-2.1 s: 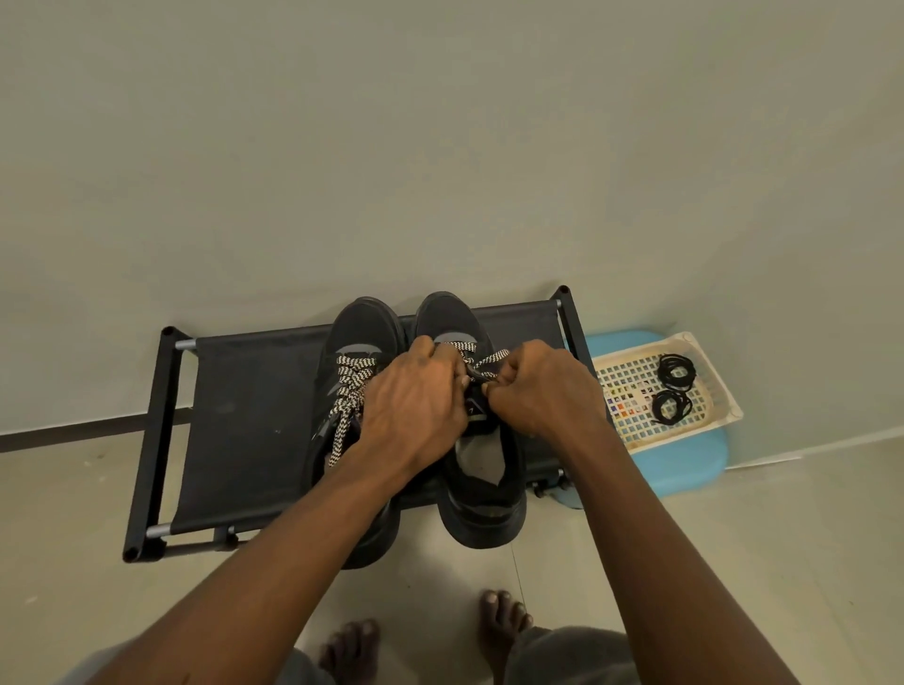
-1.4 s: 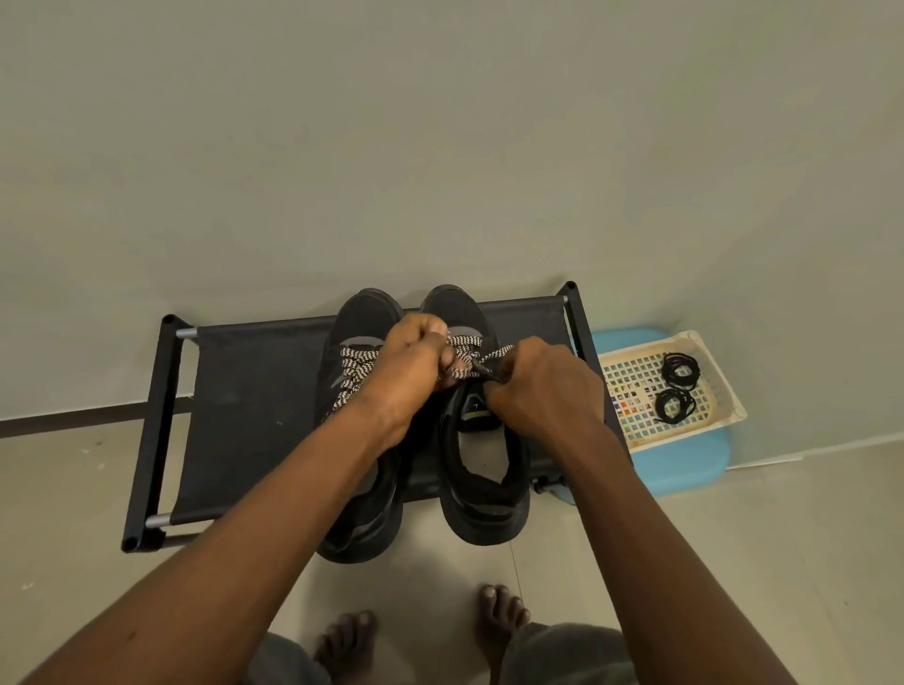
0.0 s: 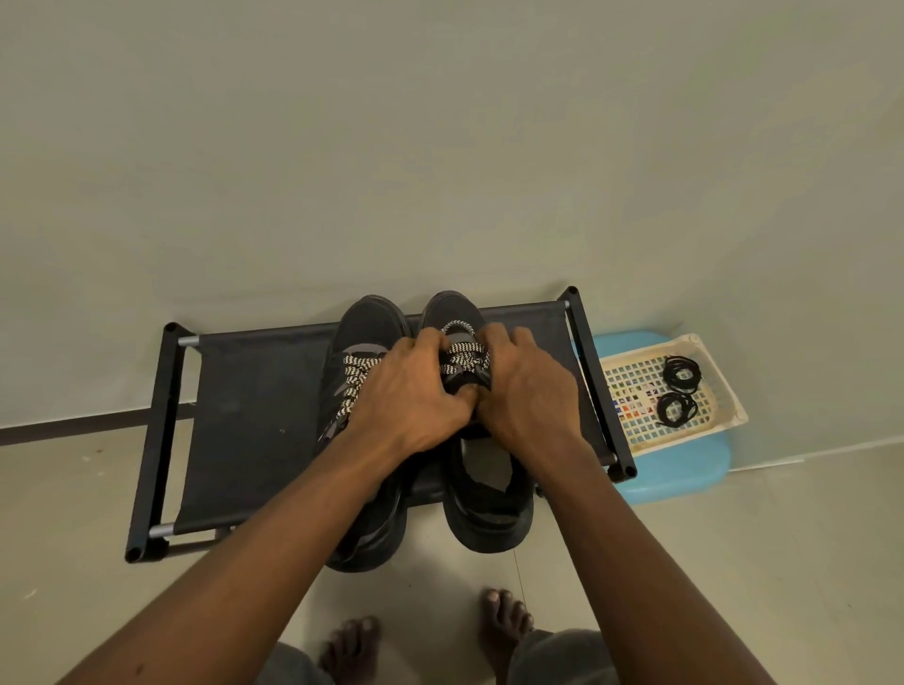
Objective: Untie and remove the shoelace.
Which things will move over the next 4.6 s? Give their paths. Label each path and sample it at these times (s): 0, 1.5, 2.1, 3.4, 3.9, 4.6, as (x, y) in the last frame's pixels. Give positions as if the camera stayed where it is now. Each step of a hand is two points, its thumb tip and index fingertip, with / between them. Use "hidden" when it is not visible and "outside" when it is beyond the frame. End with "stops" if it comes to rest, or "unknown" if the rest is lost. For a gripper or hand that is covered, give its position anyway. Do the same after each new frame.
black-and-white striped shoelace: (466, 359) (459, 360) (490, 358) (523, 348) (492, 353) (484, 355)
left hand: (476, 382)/(449, 337) (459, 384)/(439, 340) (461, 382)/(438, 336) (454, 387)/(436, 345) (466, 377)/(471, 336) (442, 333)/(443, 340)
right hand: (471, 382)/(485, 337) (474, 376)/(463, 353) (543, 320)/(531, 323) (612, 313)/(604, 315) (493, 352)/(513, 348) (484, 375)/(515, 353)

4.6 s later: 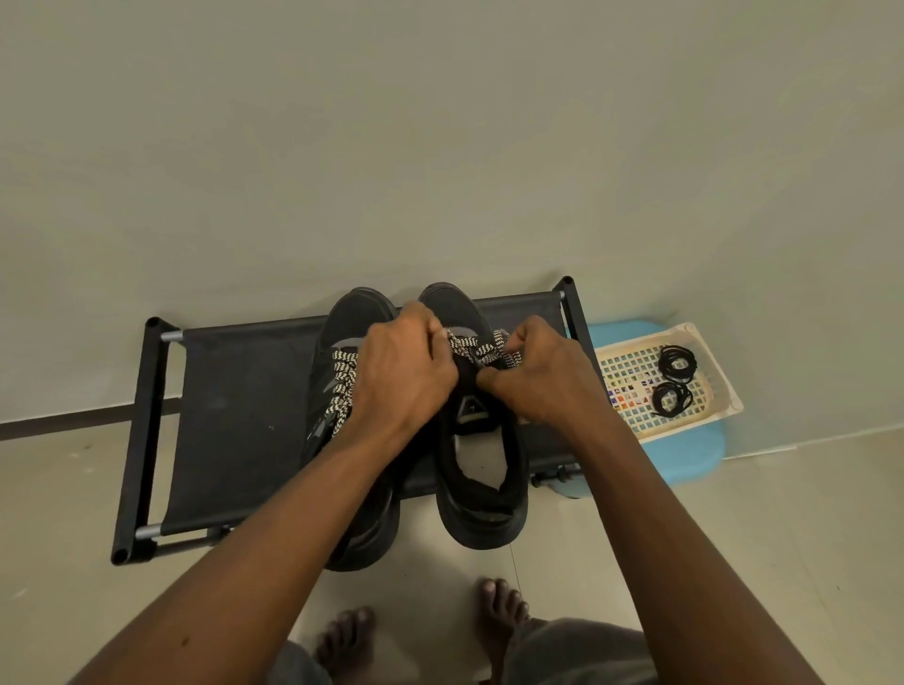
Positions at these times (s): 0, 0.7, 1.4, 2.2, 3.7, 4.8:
left hand: (434, 327)/(435, 334) (462, 356)/(461, 360) (460, 339)/(462, 340) (463, 364)/(464, 357) (458, 340)/(455, 336) (472, 340)/(486, 331)
right hand: (478, 369)/(509, 347) (472, 374)/(500, 370) (476, 371)/(502, 368) (474, 374)/(496, 371) (460, 385)/(483, 371) (461, 379)/(483, 378)

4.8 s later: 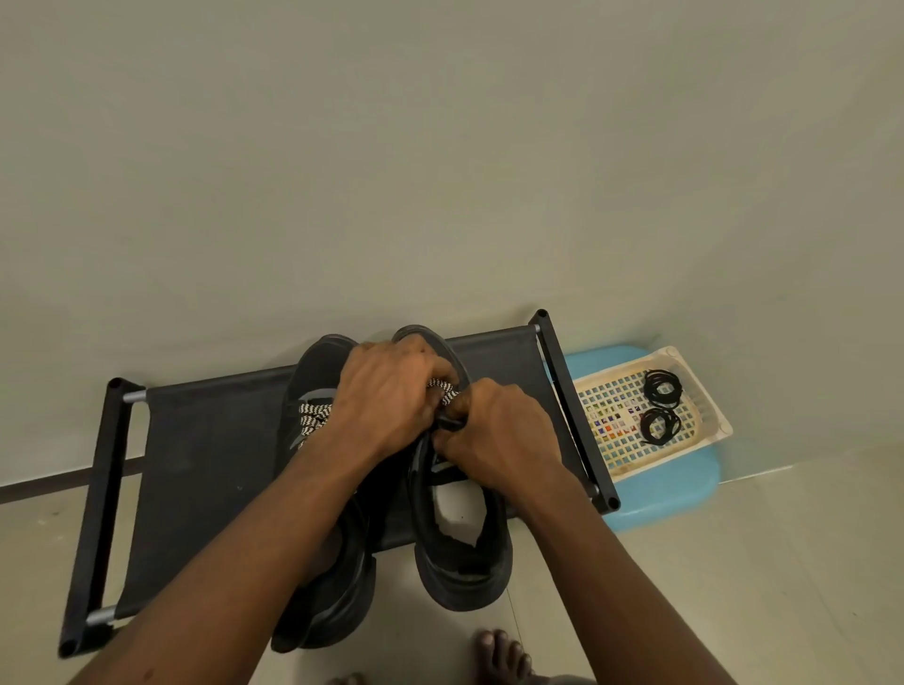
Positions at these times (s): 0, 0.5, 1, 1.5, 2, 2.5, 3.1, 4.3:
black-and-white striped shoelace: (446, 393) (451, 392) (441, 390) (455, 398) (452, 364) (454, 392) (431, 370) (443, 343)
left hand: (444, 383)/(459, 372) (439, 351)/(438, 359) (443, 397)/(461, 390) (437, 389)/(453, 374) (432, 331)/(462, 323) (451, 386)/(460, 385) (427, 301)/(436, 308) (431, 306)/(429, 312)

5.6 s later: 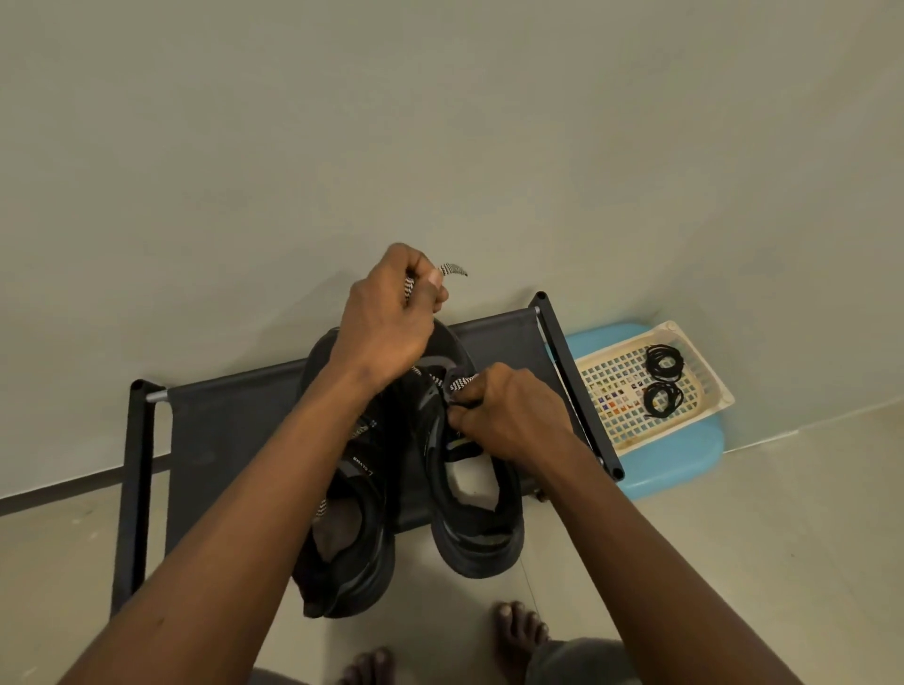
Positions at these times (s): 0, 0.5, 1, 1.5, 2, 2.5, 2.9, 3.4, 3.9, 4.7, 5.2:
black-and-white striped shoelace: (431, 282) (436, 381) (415, 365) (372, 343) (350, 348) (364, 343) (322, 359) (411, 359) (398, 368) (365, 342) (316, 363)
left hand: (429, 270)/(433, 279) (421, 371)/(423, 359) (388, 362)/(395, 361) (333, 315)/(350, 320) (407, 370)/(411, 367) (313, 322)/(323, 324) (411, 323)/(417, 329) (395, 357)/(397, 358) (386, 332)/(385, 334) (315, 318)/(337, 326) (415, 364)/(417, 361)
right hand: (446, 404)/(457, 407) (437, 393)/(471, 385) (444, 394)/(472, 403) (449, 390)/(468, 403) (460, 388)/(471, 398) (464, 386)/(476, 397) (462, 387)/(474, 402) (468, 383)/(482, 389) (467, 386)/(479, 398) (470, 379)/(485, 387) (458, 385)/(475, 395)

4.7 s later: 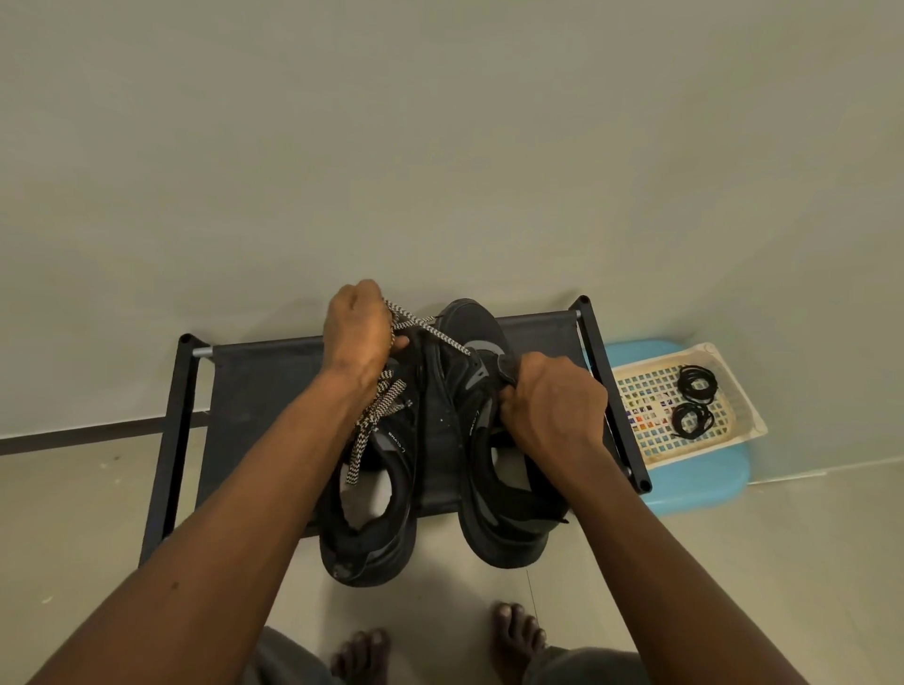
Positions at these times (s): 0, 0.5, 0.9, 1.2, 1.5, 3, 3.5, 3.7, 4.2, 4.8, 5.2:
black-and-white striped shoelace: (412, 322) (363, 337) (361, 340) (423, 352) (425, 343) (496, 380) (458, 367) (437, 354) (505, 339) (466, 371) (532, 356)
left hand: (368, 293)/(388, 303) (459, 350)/(460, 347) (450, 355)/(447, 353) (428, 310)/(425, 333) (446, 344)/(445, 347) (482, 401)/(456, 445) (464, 356)/(466, 374) (419, 321)/(414, 334) (470, 383)/(462, 397) (414, 333)/(428, 327) (489, 409)/(489, 408)
right hand: (511, 371)/(524, 381) (498, 375)/(514, 388) (501, 375)/(513, 381) (501, 376)/(517, 375) (493, 350)/(493, 329) (548, 321)/(537, 303) (481, 387)/(461, 397) (473, 392)/(429, 409) (534, 294)/(511, 279) (474, 337)/(454, 386) (546, 310)/(533, 308)

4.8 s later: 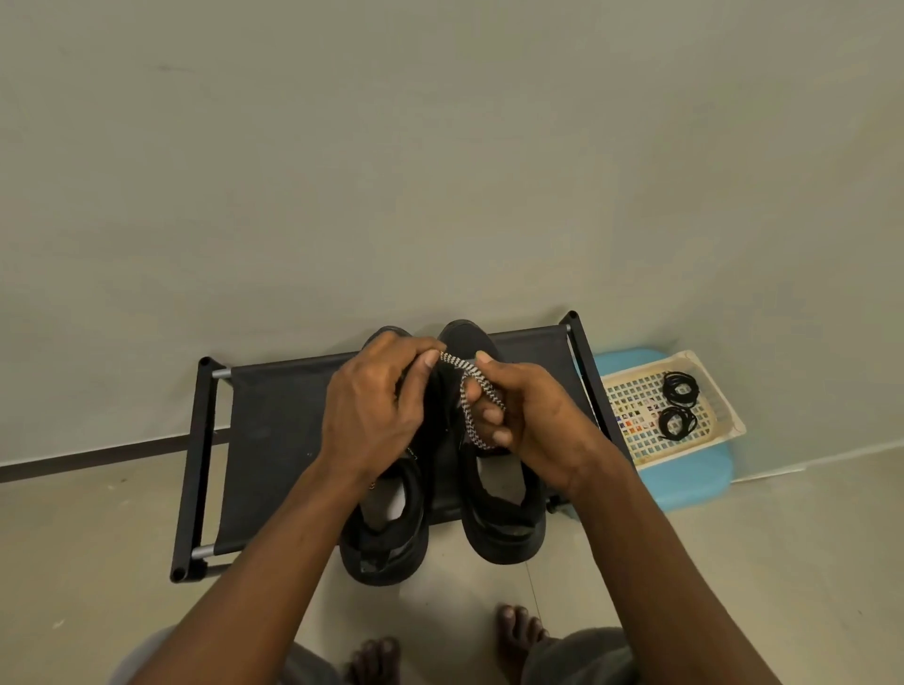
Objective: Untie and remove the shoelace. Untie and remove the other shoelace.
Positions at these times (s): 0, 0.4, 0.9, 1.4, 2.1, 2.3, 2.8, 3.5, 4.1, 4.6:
black-and-white striped shoelace: (473, 384) (529, 369) (479, 394) (540, 344) (485, 389) (527, 363) (486, 409) (488, 406) (563, 395) (625, 401)
left hand: (426, 352)/(437, 346) (494, 417)/(493, 416) (446, 363)/(452, 359) (492, 410)/(492, 410) (441, 362)/(447, 356) (485, 412)/(496, 404) (463, 372)/(472, 363) (477, 381)/(482, 360) (508, 388)/(513, 371) (509, 425)/(488, 383)
right hand: (479, 353)/(465, 398) (540, 328)/(529, 326) (483, 368)/(456, 402) (565, 323)/(540, 310) (492, 348)/(486, 377) (548, 323)/(521, 327) (483, 367)/(462, 403) (489, 344)/(476, 388) (571, 373)/(567, 364) (628, 398)/(634, 396)

